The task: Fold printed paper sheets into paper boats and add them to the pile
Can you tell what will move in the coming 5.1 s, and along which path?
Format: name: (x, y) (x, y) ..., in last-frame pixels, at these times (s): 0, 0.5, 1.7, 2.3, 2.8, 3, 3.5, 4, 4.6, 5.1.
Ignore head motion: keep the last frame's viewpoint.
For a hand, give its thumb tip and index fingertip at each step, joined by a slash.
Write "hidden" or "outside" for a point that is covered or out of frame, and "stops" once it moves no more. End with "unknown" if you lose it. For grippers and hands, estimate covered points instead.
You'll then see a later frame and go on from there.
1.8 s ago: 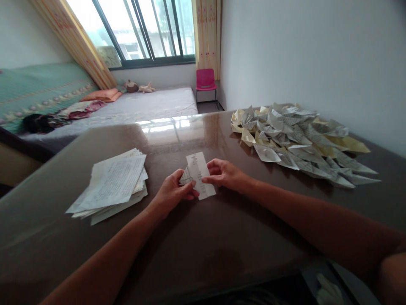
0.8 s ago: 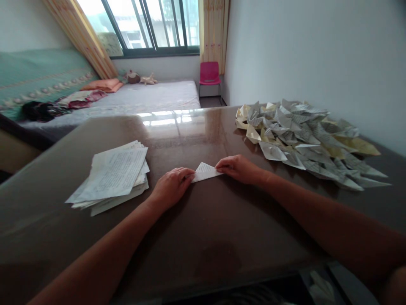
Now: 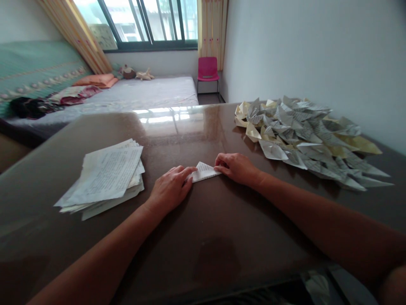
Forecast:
folded printed paper sheet: (204, 172) (202, 171) (212, 171) (209, 169) (210, 169) (212, 170) (213, 170) (212, 171) (207, 170) (203, 175)
left hand: (192, 178)/(197, 170) (197, 188)/(207, 179) (214, 175)/(215, 170) (213, 179)/(211, 176) (214, 177)/(213, 174) (213, 177)/(217, 169) (215, 176)/(218, 171) (208, 173)/(211, 167) (205, 169)/(205, 155) (208, 172)/(205, 167)
right hand: (216, 169)/(218, 167) (215, 178)/(209, 175) (223, 173)/(219, 169) (225, 178)/(222, 171) (225, 177)/(218, 173) (227, 177)/(220, 175) (225, 178)/(221, 174) (219, 169)/(221, 167) (219, 171)/(217, 170) (219, 172)/(217, 168)

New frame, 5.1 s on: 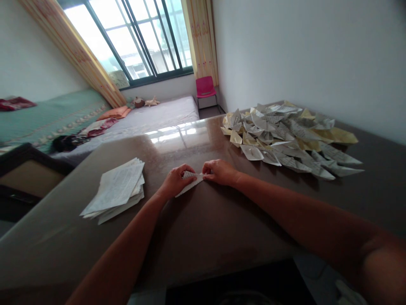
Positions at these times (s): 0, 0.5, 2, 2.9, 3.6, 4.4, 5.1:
folded printed paper sheet: (191, 181) (192, 182) (194, 184) (197, 184) (196, 185) (198, 186) (200, 181)
left hand: (194, 178)/(193, 175) (196, 176)/(192, 174) (187, 180)/(193, 180) (198, 177)/(197, 180) (199, 178)/(198, 180) (200, 181)/(200, 180) (198, 194)/(203, 183)

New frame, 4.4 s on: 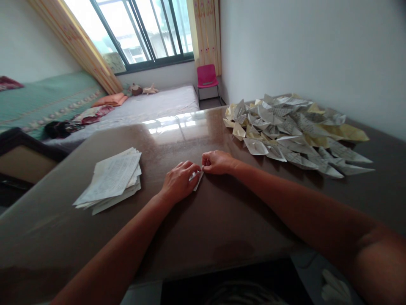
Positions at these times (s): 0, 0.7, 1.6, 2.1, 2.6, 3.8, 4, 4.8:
folded printed paper sheet: (198, 179) (200, 174) (199, 173) (192, 168) (189, 170) (183, 156) (182, 158) (190, 165)
left hand: (200, 175)/(200, 173) (198, 187)/(203, 176) (193, 178)/(198, 174) (193, 169)/(192, 168) (192, 168)/(192, 168) (186, 160)/(186, 145) (187, 172)/(182, 144) (195, 174)/(194, 159)
right hand: (203, 169)/(204, 167) (209, 171)/(205, 172) (205, 171)/(201, 172) (201, 168)/(198, 165) (198, 167)/(200, 168) (193, 162)/(203, 171) (193, 165)/(204, 174) (193, 164)/(193, 155)

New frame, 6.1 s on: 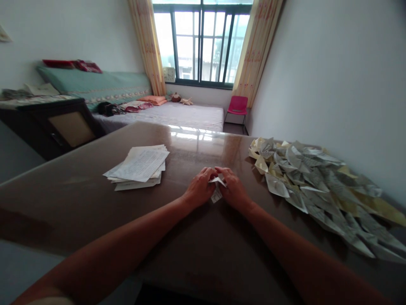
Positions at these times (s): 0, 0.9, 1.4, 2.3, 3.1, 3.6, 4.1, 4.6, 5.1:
folded printed paper sheet: (217, 186) (216, 191) (216, 194) (221, 192) (223, 191) (224, 193) (224, 193) (212, 176) (207, 171)
left hand: (213, 184)/(219, 178) (213, 185)/(214, 182) (207, 192)/(214, 187) (213, 195)/(216, 195) (216, 197)/(219, 196) (219, 202)/(227, 195) (219, 200)/(226, 196) (205, 182)/(210, 181) (203, 176)/(206, 176)
right hand: (220, 183)/(213, 171) (219, 185)/(216, 180) (224, 192)/(218, 187) (232, 191)/(224, 190) (233, 191)/(229, 193) (234, 188)/(218, 185) (229, 192)/(216, 184) (218, 178)/(211, 174) (215, 173)/(207, 171)

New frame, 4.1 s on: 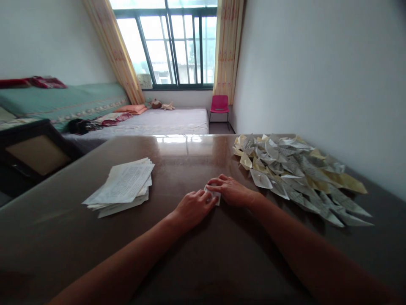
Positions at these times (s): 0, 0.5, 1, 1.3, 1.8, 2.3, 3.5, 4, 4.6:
folded printed paper sheet: (214, 197) (201, 182) (196, 178) (196, 177) (196, 178) (196, 178) (196, 177) (196, 178) (192, 174)
left hand: (210, 205)/(216, 199) (194, 190)/(199, 187) (191, 183)/(195, 183) (191, 181)/(193, 181) (188, 179)/(188, 180) (187, 176)/(187, 178) (182, 182)/(190, 178) (184, 182)/(188, 182) (187, 172)/(186, 175)
right hand: (219, 194)/(206, 189) (207, 182)/(200, 179) (203, 178)/(195, 177) (201, 184)/(195, 177) (200, 174)/(200, 177) (200, 172)/(201, 176) (206, 179)/(205, 180) (196, 176)/(200, 173) (193, 172)/(196, 165)

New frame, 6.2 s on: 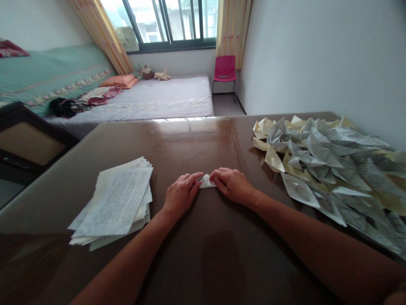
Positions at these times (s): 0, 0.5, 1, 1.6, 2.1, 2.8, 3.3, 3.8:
folded printed paper sheet: (207, 181) (208, 181) (209, 181) (207, 181) (205, 182) (201, 186) (201, 188) (205, 192)
left hand: (200, 183)/(203, 175) (200, 191)/(208, 184) (194, 195)/(203, 185) (194, 192)/(201, 184) (196, 188)/(200, 179) (200, 189)/(200, 174) (200, 193)/(200, 173) (197, 193)/(201, 191)
right hand: (216, 180)/(212, 181) (216, 180)/(214, 181) (220, 193)/(218, 193) (212, 185)/(208, 175) (209, 186)/(206, 177) (205, 193)/(199, 179) (206, 188)/(197, 181) (212, 190)/(207, 188)

